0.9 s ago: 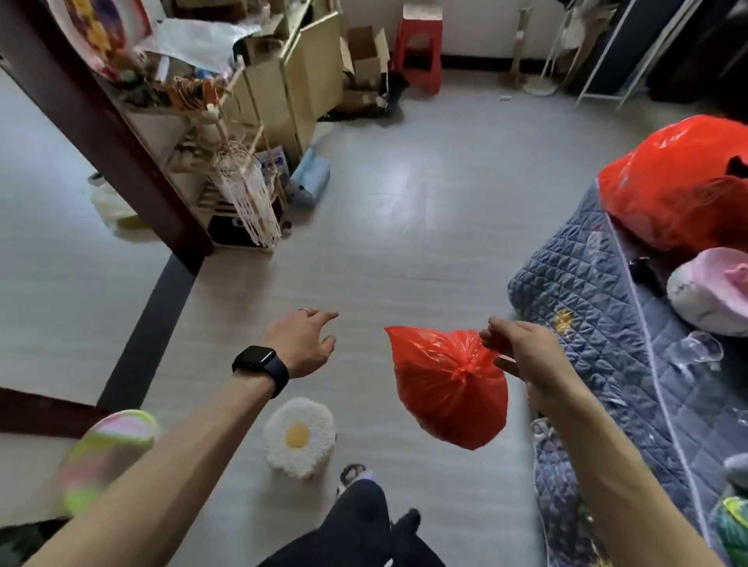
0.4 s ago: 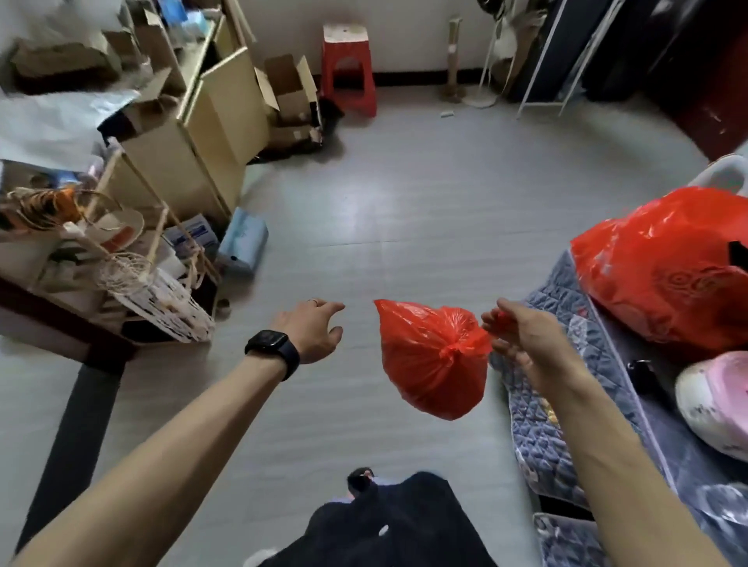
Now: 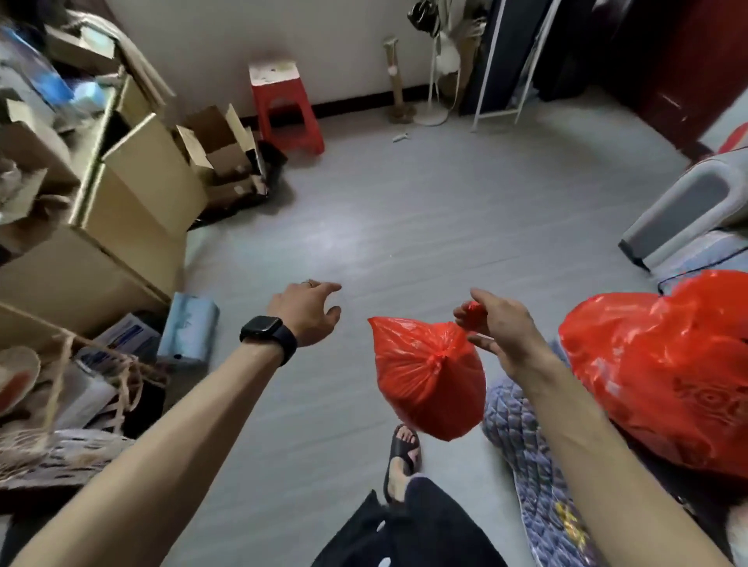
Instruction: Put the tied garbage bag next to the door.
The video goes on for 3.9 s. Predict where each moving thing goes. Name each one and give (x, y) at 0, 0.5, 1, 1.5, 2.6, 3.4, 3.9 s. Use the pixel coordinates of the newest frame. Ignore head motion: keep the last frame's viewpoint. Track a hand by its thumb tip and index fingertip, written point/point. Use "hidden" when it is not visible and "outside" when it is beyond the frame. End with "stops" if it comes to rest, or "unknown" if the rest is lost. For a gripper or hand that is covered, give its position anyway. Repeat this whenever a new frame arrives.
tied red garbage bag: (430, 375) (480, 156) (544, 53) (635, 5) outside (738, 80) (720, 110)
left hand: (339, 307)/(341, 284) (410, 125)/(413, 117) (514, 15)/(520, 10) outside outside outside outside
right hand: (468, 291)/(463, 306) (524, 118)/(516, 117) (606, 14)/(597, 10) outside outside (744, 80)/(737, 86) (738, 110)/(731, 115)

